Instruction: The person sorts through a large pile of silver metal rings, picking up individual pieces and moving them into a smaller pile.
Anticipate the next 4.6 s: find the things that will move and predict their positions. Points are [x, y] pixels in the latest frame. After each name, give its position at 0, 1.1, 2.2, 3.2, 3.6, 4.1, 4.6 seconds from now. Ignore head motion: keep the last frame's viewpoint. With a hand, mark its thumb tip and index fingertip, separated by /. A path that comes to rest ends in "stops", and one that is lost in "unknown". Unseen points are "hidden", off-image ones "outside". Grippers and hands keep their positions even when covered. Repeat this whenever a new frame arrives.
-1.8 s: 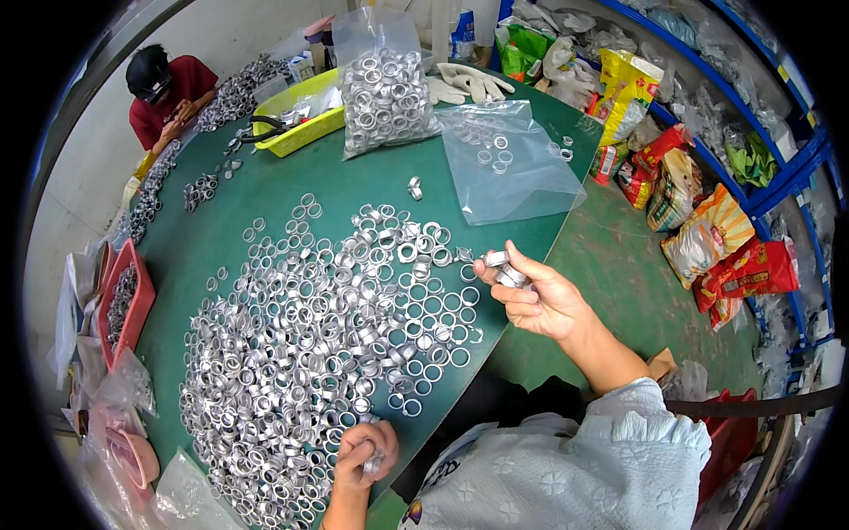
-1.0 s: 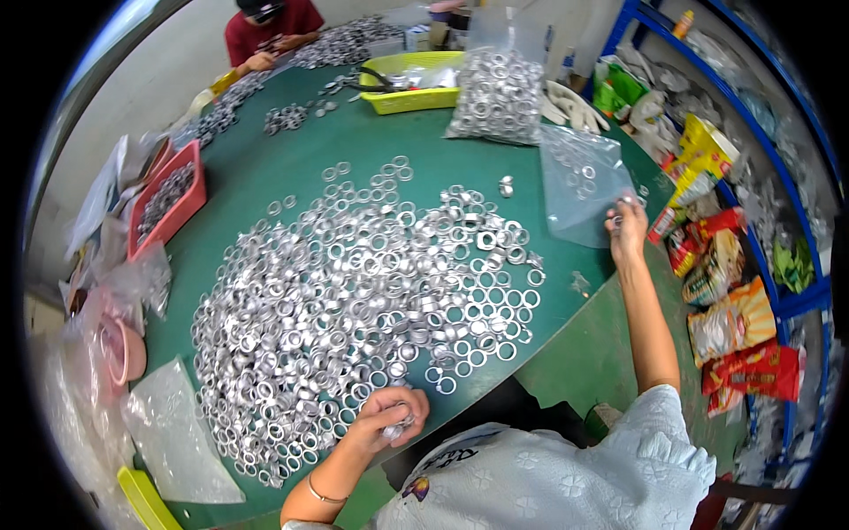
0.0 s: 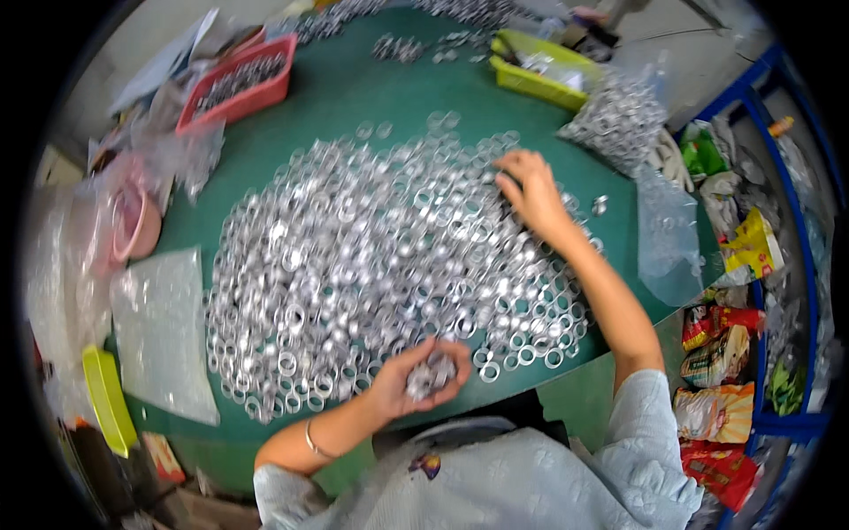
silver metal ring: hidden [550, 186] [556, 195] [553, 212] [621, 202] [590, 209] hidden
left hand: [428, 337]/[467, 353] [431, 347]/[454, 345] [425, 348]/[447, 361] stops
right hand: [502, 182]/[502, 168] [539, 231]/[549, 202] [560, 207]/[552, 188] [554, 226]/[552, 205] [613, 209]/[622, 196] [592, 213]/[595, 204] [577, 190]/[585, 174]

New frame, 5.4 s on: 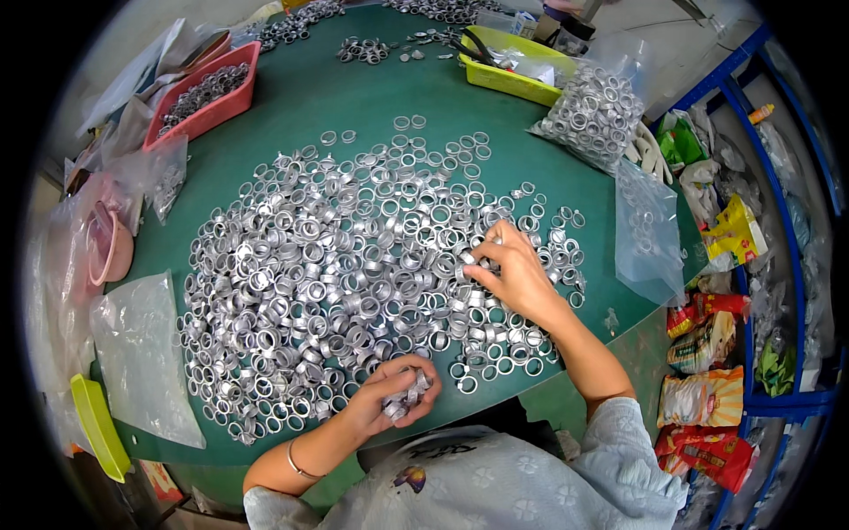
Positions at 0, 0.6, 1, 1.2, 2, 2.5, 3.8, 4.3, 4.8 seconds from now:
handful of silver metal rings: [405, 396] [406, 397] [404, 401] [405, 401] [409, 399] [410, 399] [411, 399] [416, 399] [422, 399]
silver metal ring: hidden hidden hidden hidden hidden hidden [396, 272] [418, 276] [413, 279]
left hand: [405, 374]/[429, 377] [410, 374]/[435, 378] [409, 376]/[433, 381] [415, 378]/[435, 381] [421, 377]/[442, 378] [421, 375]/[441, 377] [424, 374]/[447, 373] [429, 374]/[452, 372] [434, 375]/[457, 374]
right hand: [473, 271]/[478, 257] [457, 270]/[459, 252] [471, 246]/[477, 240] [438, 283]/[431, 267] [429, 286]/[431, 264] [424, 289]/[421, 269] [406, 284]/[397, 264] [416, 272]/[423, 274] [417, 284]/[428, 275]

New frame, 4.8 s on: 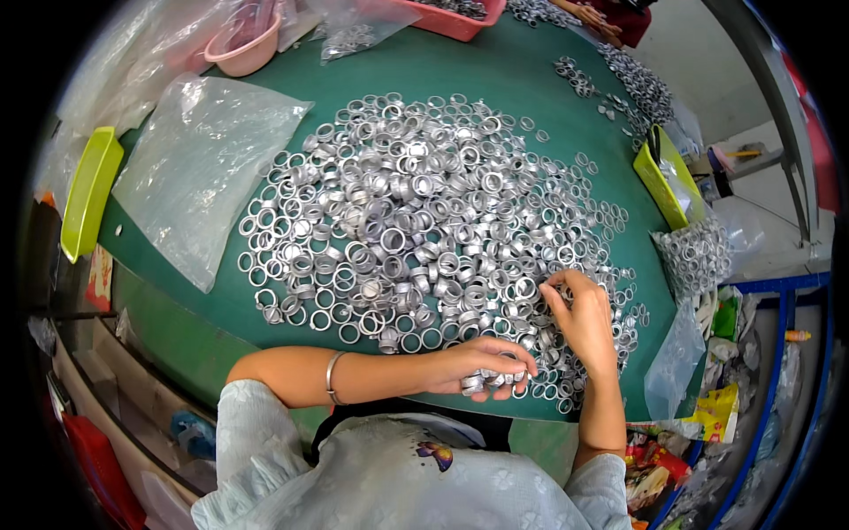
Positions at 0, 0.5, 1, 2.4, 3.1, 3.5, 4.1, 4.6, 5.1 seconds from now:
handful of silver metal rings: [494, 380] [494, 383] [494, 385] [495, 384] [502, 404] [454, 415] [427, 405] [423, 406] [370, 370]
small bunch of silver metal rings: hidden hidden hidden [491, 254] [485, 263] [518, 276] [428, 277] [431, 302] [435, 328]
right hand: [547, 288]/[557, 288] [460, 270]/[473, 264] [448, 275]/[444, 266] [496, 234]/[484, 234] [461, 269]/[463, 268] [538, 257]/[524, 259] [394, 278]/[385, 277] [330, 291]/[329, 279] [402, 348]/[406, 330]

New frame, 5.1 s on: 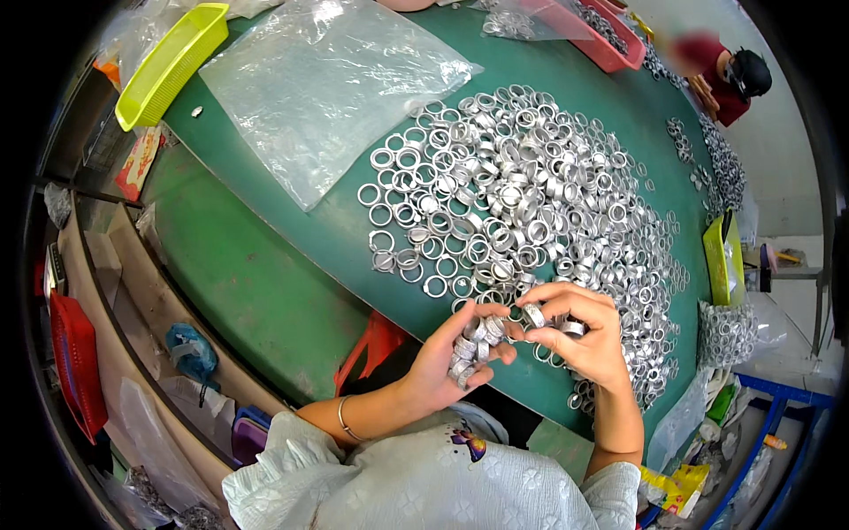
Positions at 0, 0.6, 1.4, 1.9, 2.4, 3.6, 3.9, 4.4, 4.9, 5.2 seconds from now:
handful of silver metal rings: [475, 348] [491, 353] [504, 367] [508, 370] [509, 375] stops
small bunch of silver metal rings: [568, 326] [572, 275] hidden hidden hidden [613, 233] hidden hidden hidden hidden
left hand: [466, 304]/[504, 311] [494, 317]/[513, 316] [516, 332]/[529, 343] [524, 343]/[533, 354] [532, 351]/[535, 371] [530, 350]/[536, 370] [528, 352]/[534, 368] [529, 355]/[536, 371] [534, 353]/[537, 376] [536, 353]/[538, 378]
right hand: [529, 336]/[539, 320] [537, 262]/[531, 227] [583, 234]/[584, 207] [588, 257]/[576, 238] [544, 240]/[549, 224] [588, 219]/[581, 208] [549, 267]/[551, 256] [599, 221]/[601, 215] [568, 194]/[566, 190] [561, 206]/[559, 202]

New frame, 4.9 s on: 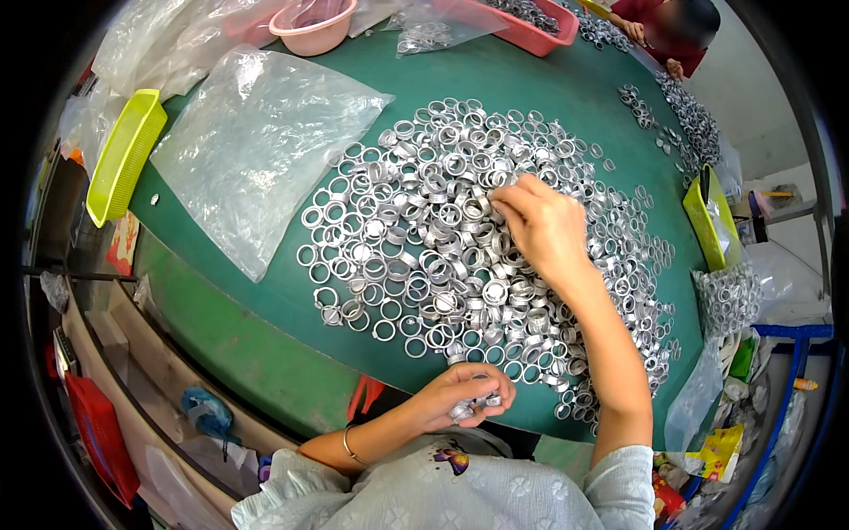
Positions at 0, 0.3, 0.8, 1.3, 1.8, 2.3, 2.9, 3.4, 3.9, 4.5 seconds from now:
small bunch of silver metal rings: hidden hidden hidden [544, 257] [551, 297] hidden hidden hidden hidden [555, 322]
right hand: [503, 206]/[501, 203] [501, 219]/[498, 216] [496, 233]/[493, 222] [504, 253]/[502, 253] [519, 288]/[510, 288] [496, 222]/[499, 215] [505, 220]/[505, 220] [499, 217]/[498, 218] [495, 220]/[494, 223] [521, 330]/[511, 330]

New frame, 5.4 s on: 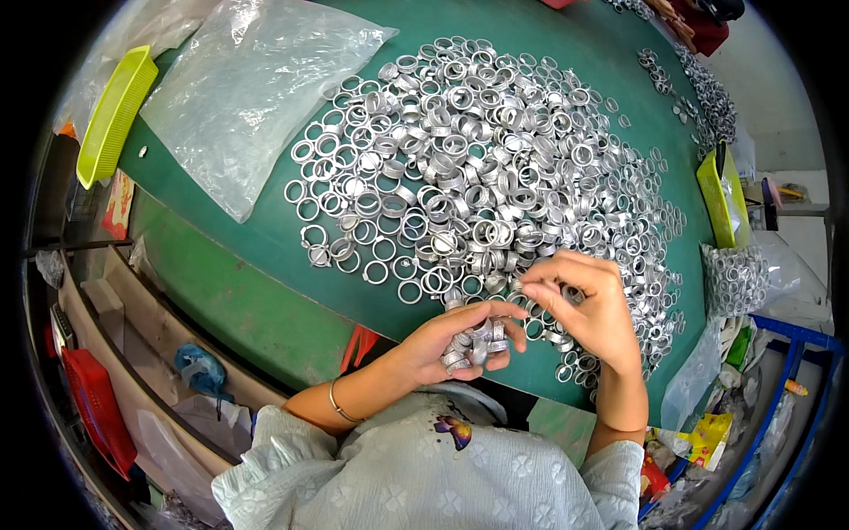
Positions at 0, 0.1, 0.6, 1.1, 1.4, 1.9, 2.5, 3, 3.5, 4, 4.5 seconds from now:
handful of silver metal rings: [474, 344] [473, 343] [473, 344] [472, 348] [471, 349] [472, 345] [462, 330] [450, 320] stops
small bunch of silver metal rings: [570, 294] [565, 298] [564, 307] [573, 289] [578, 278] [585, 262] [620, 326] [643, 376] [646, 387] [652, 398] [645, 359]
left hand: [482, 295]/[525, 313] [479, 294]/[524, 312] [481, 298]/[523, 313] [486, 311]/[504, 339] [485, 311]/[503, 340] [483, 306]/[501, 332] [470, 292]/[487, 315] [451, 280]/[470, 301] [447, 278]/[467, 299] stops
right hand: [534, 290]/[532, 280] [529, 294]/[526, 284] [526, 301]/[526, 291] [509, 245]/[502, 227] [503, 250]/[508, 214] [552, 250]/[551, 235] [575, 301]/[576, 291] [625, 373]/[635, 375] [635, 373]/[646, 386] [645, 378]/[671, 390] [663, 351]/[664, 338]

